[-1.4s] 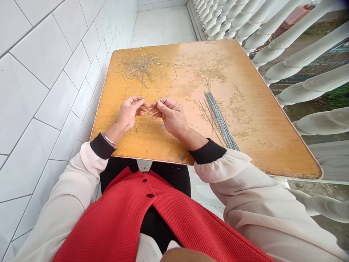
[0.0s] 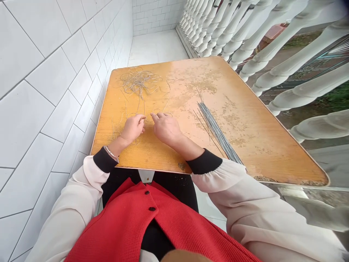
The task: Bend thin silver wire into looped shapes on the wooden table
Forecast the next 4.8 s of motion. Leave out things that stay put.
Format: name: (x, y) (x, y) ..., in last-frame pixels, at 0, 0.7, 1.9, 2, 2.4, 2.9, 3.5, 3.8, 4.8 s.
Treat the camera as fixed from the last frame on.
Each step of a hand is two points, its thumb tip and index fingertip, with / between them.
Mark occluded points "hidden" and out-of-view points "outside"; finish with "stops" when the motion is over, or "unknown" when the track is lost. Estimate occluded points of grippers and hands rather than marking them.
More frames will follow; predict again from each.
left hand: (141, 121)/(147, 120) (144, 126)/(148, 127) (151, 116)/(153, 121) (150, 114)/(151, 118) (144, 113)/(146, 116) (150, 113)/(150, 122) (148, 117)/(146, 120) (147, 119)/(147, 120) (147, 116)/(146, 120)
right hand: (157, 123)/(152, 117) (154, 123)/(148, 124) (148, 117)/(150, 117) (149, 116)/(150, 115) (154, 112)/(156, 114) (149, 117)/(153, 120) (151, 119)/(149, 118) (151, 120)/(150, 124) (150, 116)/(150, 120)

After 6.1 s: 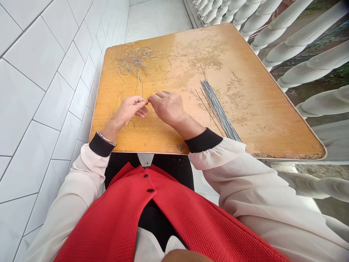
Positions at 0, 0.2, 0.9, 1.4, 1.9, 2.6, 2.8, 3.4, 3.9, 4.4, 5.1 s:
left hand: (151, 99)/(146, 107) (149, 102)/(145, 107) (137, 93)/(141, 94) (145, 99)/(146, 100) (145, 100)/(145, 104) (144, 96)/(143, 103) (145, 95)/(144, 102) (143, 95)/(142, 102) (147, 99)/(146, 105) (148, 98)/(144, 103) (141, 96)/(142, 99)
right hand: (152, 100)/(149, 105) (149, 100)/(146, 102) (153, 94)/(151, 96) (152, 96)/(150, 96) (140, 109)/(145, 91) (145, 101)/(146, 106) (148, 96)/(149, 101) (150, 96)/(153, 101) (147, 107)/(152, 109) (146, 102)/(147, 102) (149, 97)/(148, 99)

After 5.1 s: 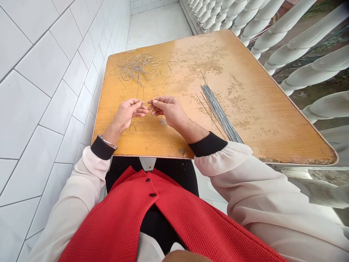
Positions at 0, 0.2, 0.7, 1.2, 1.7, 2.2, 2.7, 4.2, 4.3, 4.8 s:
left hand: (142, 101)/(143, 104) (142, 102)/(142, 97) (142, 107)/(143, 112) (140, 106)/(139, 112) (142, 107)/(140, 112) (143, 108)/(142, 114) (142, 108)/(140, 93) (136, 102)/(130, 88) (136, 101)/(129, 87) (137, 101)/(136, 92)
right hand: (149, 102)/(149, 104) (150, 104)/(148, 107) (149, 105)/(148, 110) (146, 107)/(150, 116) (147, 105)/(145, 108) (149, 108)/(146, 112) (150, 106)/(147, 104) (148, 101)/(143, 102) (151, 97)/(145, 102) (144, 107)/(145, 109)

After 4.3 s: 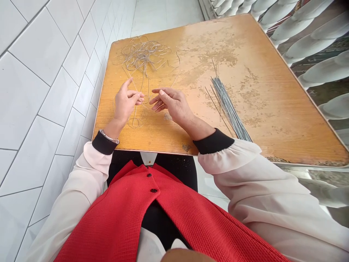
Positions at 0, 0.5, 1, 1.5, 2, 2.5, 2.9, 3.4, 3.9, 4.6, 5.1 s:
left hand: (140, 93)/(133, 77) (141, 93)/(140, 83) (151, 95)/(150, 103) (147, 91)/(148, 99) (147, 92)/(147, 100) (147, 94)/(147, 101) (147, 89)/(148, 97) (147, 88)/(150, 98) (148, 97)/(148, 102) (148, 102)/(146, 106) (147, 100)/(145, 104)
right hand: (157, 88)/(150, 94) (149, 99)/(149, 103) (150, 95)/(155, 98) (151, 94)/(152, 103) (154, 98)/(156, 109) (152, 99)/(157, 110) (153, 98)/(152, 100) (154, 98)/(154, 101) (156, 102)/(155, 104) (157, 105)/(151, 104) (156, 99)/(155, 101)

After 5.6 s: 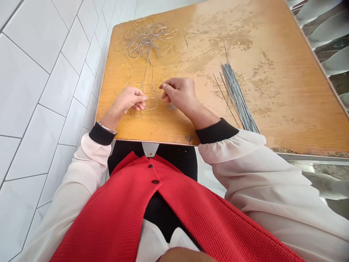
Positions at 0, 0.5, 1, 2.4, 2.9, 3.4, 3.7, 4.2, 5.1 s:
thin silver wire with a loop: (149, 100) (151, 109) (147, 109) stops
straight thin silver wire: (226, 101) (226, 101) (226, 101) (226, 101) (226, 101) (228, 102) (226, 101) (224, 100) (155, 122)
left hand: (147, 99)/(144, 101) (152, 108)/(152, 102) (141, 106)/(143, 106) (142, 123)/(146, 119) (144, 128)/(148, 124) (143, 129)/(147, 126) (142, 130)/(146, 127) (143, 130)/(146, 127) (156, 111)/(161, 110)
right hand: (158, 87)/(159, 93) (157, 90)/(158, 95) (157, 102)/(154, 105) (219, 107)/(230, 106) (232, 104)/(233, 105) (236, 106)/(232, 107) (235, 105)/(234, 108) (242, 103)/(235, 107) (158, 121)/(163, 123)

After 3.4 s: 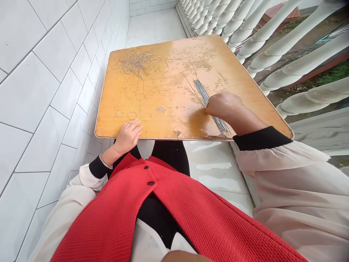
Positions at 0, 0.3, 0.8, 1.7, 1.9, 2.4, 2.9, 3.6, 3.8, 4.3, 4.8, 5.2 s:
straight thin silver wire: (203, 106) (202, 105) (200, 103) (151, 118) (138, 109) (151, 95) (150, 95) (102, 104) (109, 101) (116, 106) (97, 117) (118, 111)
left hand: (140, 131)/(142, 128) (139, 132)/(142, 129) (139, 132)/(142, 129) (150, 114)/(154, 114) (144, 107)/(146, 112) (126, 113)/(127, 110) (115, 115)/(118, 118) (110, 110)/(114, 106) (112, 111)/(115, 107) (115, 113)/(117, 106) stops
right hand: (211, 111)/(208, 112) (210, 110)/(209, 112) (214, 108)/(210, 111) (152, 121)/(156, 123) (149, 124)/(155, 129) (157, 125)/(158, 126) (157, 124)/(157, 126) (124, 115)/(121, 117) (123, 115)/(121, 117) (124, 113)/(122, 114) (125, 117)/(124, 120) (126, 111)/(122, 112)

